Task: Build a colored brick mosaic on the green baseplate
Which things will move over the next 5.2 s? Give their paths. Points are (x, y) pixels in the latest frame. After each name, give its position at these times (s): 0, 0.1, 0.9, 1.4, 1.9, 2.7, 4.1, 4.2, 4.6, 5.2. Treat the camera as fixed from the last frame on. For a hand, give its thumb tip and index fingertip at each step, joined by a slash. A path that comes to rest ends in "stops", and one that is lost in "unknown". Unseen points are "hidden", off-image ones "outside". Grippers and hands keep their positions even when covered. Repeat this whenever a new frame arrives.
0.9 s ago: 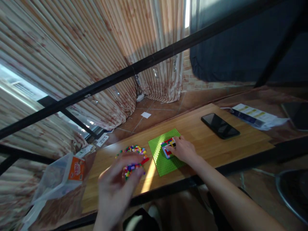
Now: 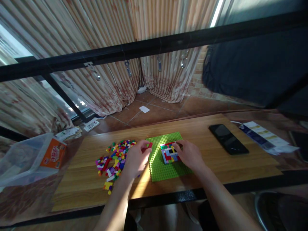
red brick: (150, 146) (153, 146) (158, 149) (160, 147) (163, 149) stops
left hand: (149, 150)/(150, 148) (155, 149)/(155, 146) (159, 151)/(162, 151) (159, 149)/(163, 150) (160, 153)/(165, 147) (161, 164)/(165, 156) (161, 152)/(159, 144) (162, 152)/(160, 143) (162, 149)/(160, 143) (163, 150)/(163, 145)
right hand: (174, 144)/(175, 145) (176, 142)/(175, 144) (163, 155)/(160, 144) (162, 155)/(159, 147) (165, 153)/(160, 146) (164, 155)/(160, 148) (174, 141)/(170, 139) (173, 142)/(171, 142) (173, 143)/(171, 144) (174, 144)/(172, 146)

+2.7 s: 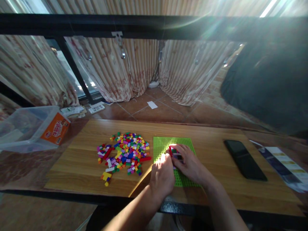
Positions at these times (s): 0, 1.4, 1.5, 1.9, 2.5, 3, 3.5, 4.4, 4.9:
long red brick: (146, 158) (146, 158) (146, 158) (146, 158) (146, 158) (146, 158) (144, 160) (182, 148) (182, 150)
left hand: (167, 166)/(171, 159) (170, 155)/(168, 145) (171, 155)/(169, 145) (171, 151)/(169, 144) (171, 152)/(172, 147) (145, 140)/(146, 134) (139, 141)/(140, 136) (162, 153)/(164, 148) (165, 154)/(168, 150)
right hand: (172, 158)/(169, 150) (185, 146)/(181, 143) (184, 147)/(181, 145) (184, 147)/(180, 148) (183, 149)/(180, 150) (155, 159)/(152, 159) (146, 160)/(144, 160) (183, 150)/(183, 147) (182, 153)/(179, 150)

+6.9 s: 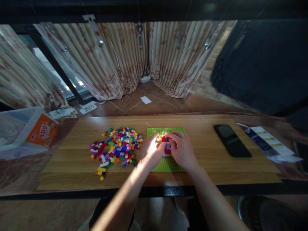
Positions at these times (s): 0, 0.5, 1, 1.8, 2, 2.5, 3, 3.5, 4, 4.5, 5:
small yellow brick: hidden hidden hidden hidden hidden hidden hidden (148, 141) (158, 143) (158, 140) (166, 137)
left hand: (164, 143)/(159, 134) (165, 144)/(165, 138) (165, 144)/(165, 137) (163, 147)/(166, 142) (164, 148)/(167, 142) (118, 137)/(114, 135) (110, 145)/(112, 142) (149, 139)/(148, 145) (162, 143)/(161, 149) (159, 142)/(158, 137) (165, 146)/(166, 136)
right hand: (171, 139)/(165, 136) (169, 140)/(164, 137) (171, 140)/(165, 136) (170, 142)/(165, 139) (170, 141)/(165, 139) (170, 140)/(167, 138) (169, 139)/(167, 138) (155, 147)/(152, 139) (161, 149)/(159, 145) (172, 136)/(171, 135) (170, 138)/(168, 138)

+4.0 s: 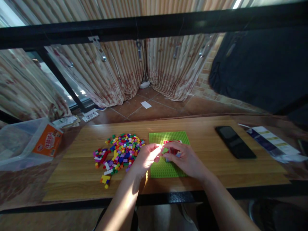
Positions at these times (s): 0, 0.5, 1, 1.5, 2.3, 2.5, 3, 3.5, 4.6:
green baseplate: (170, 153) (171, 154) (171, 154) (171, 154) (171, 154) (171, 154) (166, 154) (158, 155) (164, 154)
small yellow brick: (161, 148) (160, 145) (168, 141) hidden hidden hidden hidden hidden hidden
orange brick: hidden hidden hidden hidden hidden hidden (119, 148) hidden (158, 142)
left hand: (164, 148)/(164, 153) (162, 147)/(160, 142) (168, 150)/(168, 140) (169, 152)/(169, 142) (174, 154)/(170, 142) (161, 147)/(159, 137) (115, 152)/(120, 146) (114, 149)/(117, 148) (157, 146)/(158, 134)
right hand: (164, 154)/(161, 150) (175, 140)/(173, 140) (172, 142)/(170, 142) (171, 142)/(169, 143) (171, 144)/(169, 143) (170, 144)/(168, 142) (164, 143)/(162, 144) (156, 144)/(155, 143) (159, 145)/(157, 142)

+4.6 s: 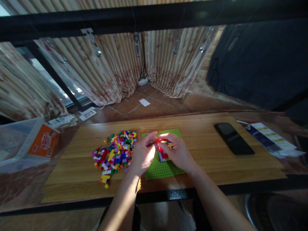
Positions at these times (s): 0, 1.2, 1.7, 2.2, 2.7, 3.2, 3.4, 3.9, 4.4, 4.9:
orange brick: (158, 140) (161, 141) (169, 140) stops
left hand: (157, 144)/(158, 132) (160, 146)/(159, 138) (166, 150)/(167, 138) (168, 149)/(170, 141) (166, 146)/(166, 136) (135, 138)/(134, 130) (108, 139)/(107, 134) (104, 149)/(108, 148) (116, 153)/(119, 152) (115, 153)/(119, 152)
right hand: (159, 143)/(157, 141) (166, 143)/(166, 138) (170, 141)/(167, 140) (170, 141)/(167, 140) (172, 137)/(169, 135) (171, 139)/(168, 140) stops

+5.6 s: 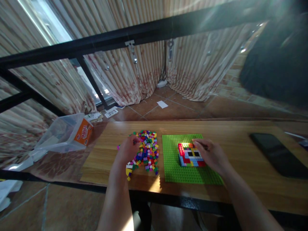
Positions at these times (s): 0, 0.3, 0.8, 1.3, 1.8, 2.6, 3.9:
small purple brick: (139, 141) (161, 139) (167, 142) (148, 137) (159, 140) (197, 144) (194, 144)
left hand: (139, 144)/(141, 144) (161, 141)/(163, 139) (168, 145)/(170, 140) (149, 139)/(150, 136) (159, 142)/(162, 141) (178, 149)/(178, 141) (179, 148)/(182, 143)
right hand: (196, 141)/(192, 142) (192, 141)/(186, 140) (171, 143)/(167, 144) (162, 148)/(162, 152) (164, 142)/(160, 139) (200, 142)/(198, 144) (194, 142)/(192, 143)

